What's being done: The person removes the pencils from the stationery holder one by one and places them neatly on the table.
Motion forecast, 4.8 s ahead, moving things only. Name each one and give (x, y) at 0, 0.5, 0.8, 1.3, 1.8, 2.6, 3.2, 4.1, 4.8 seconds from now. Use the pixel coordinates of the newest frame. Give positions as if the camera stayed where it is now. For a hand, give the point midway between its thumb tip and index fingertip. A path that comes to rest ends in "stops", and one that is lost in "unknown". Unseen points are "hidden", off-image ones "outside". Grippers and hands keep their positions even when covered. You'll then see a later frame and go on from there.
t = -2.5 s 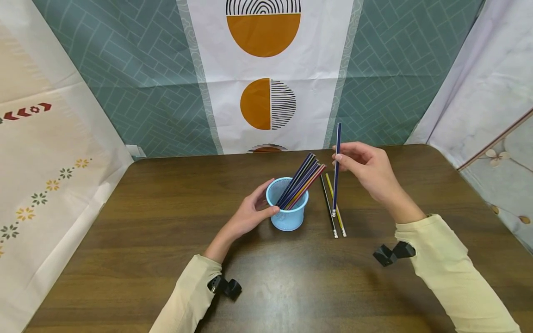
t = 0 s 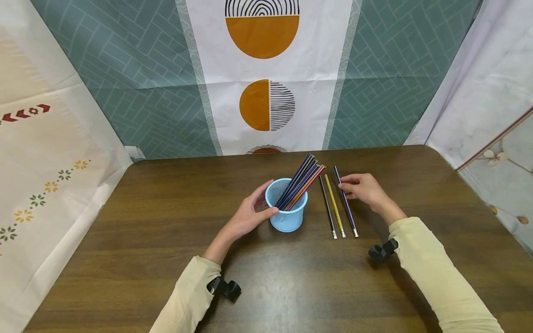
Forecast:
right hand: (337, 184) (337, 188) (337, 189) (336, 189) (336, 190) (339, 186) (337, 184) (323, 184) (313, 189)

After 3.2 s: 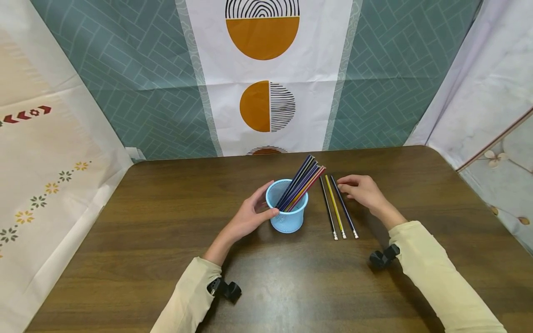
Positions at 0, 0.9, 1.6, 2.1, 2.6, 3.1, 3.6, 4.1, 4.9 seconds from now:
red pencil: (306, 190) (306, 190) (306, 190) (307, 190) (307, 190) (308, 188) (312, 184) (316, 182) (318, 177)
right hand: (337, 185) (323, 185) (313, 190) (307, 191) (306, 191) (307, 188) (312, 184) (318, 180) (319, 172)

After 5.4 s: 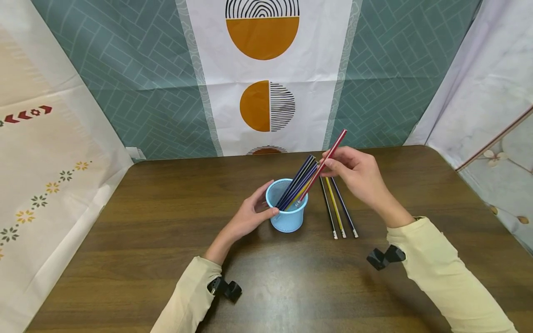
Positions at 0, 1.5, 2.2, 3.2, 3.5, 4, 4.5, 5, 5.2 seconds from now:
red pencil: (321, 167) (336, 177) (342, 184) (352, 194) (354, 196) (354, 200) (353, 201) stops
right hand: (322, 161) (333, 163) (335, 168) (342, 178) (344, 180) (344, 185) (342, 188) stops

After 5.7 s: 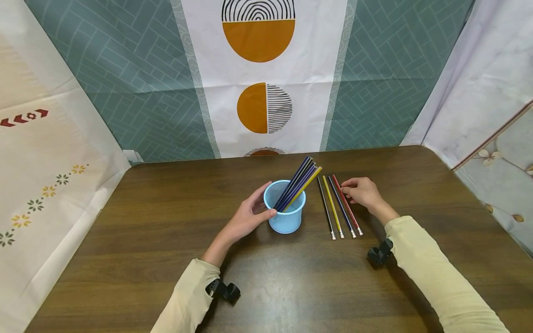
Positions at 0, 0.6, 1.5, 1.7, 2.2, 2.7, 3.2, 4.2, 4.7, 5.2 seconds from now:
right hand: (340, 188) (342, 186) (331, 188) (327, 189) (318, 191) (310, 190) (307, 189) (305, 188) (308, 185) (311, 182)

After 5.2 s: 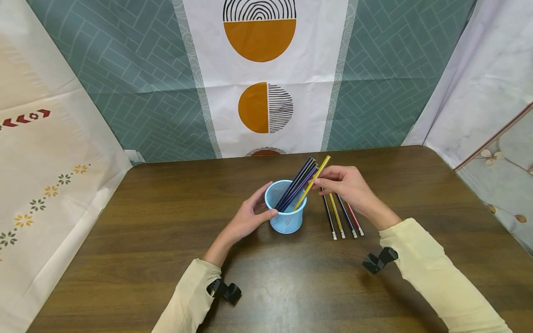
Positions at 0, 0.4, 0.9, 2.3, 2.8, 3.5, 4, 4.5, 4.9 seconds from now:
yellow pencil: (312, 183) (314, 181) (316, 177) (327, 170) (330, 172) (338, 177) (344, 182) (349, 187) (351, 193)
right hand: (313, 181) (314, 178) (317, 174) (325, 156) (327, 158) (330, 162) (336, 166) (340, 171) (340, 177)

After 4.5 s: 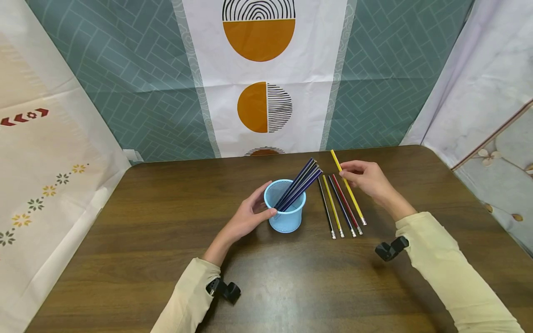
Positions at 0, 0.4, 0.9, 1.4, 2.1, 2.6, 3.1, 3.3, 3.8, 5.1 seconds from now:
yellow pencil: (348, 187) (350, 192) (354, 196) (355, 198) (355, 202) stops
right hand: (339, 170) (339, 176) (344, 180) (345, 183) (345, 187) (345, 188) (344, 189) (345, 189) (346, 187) (336, 186)

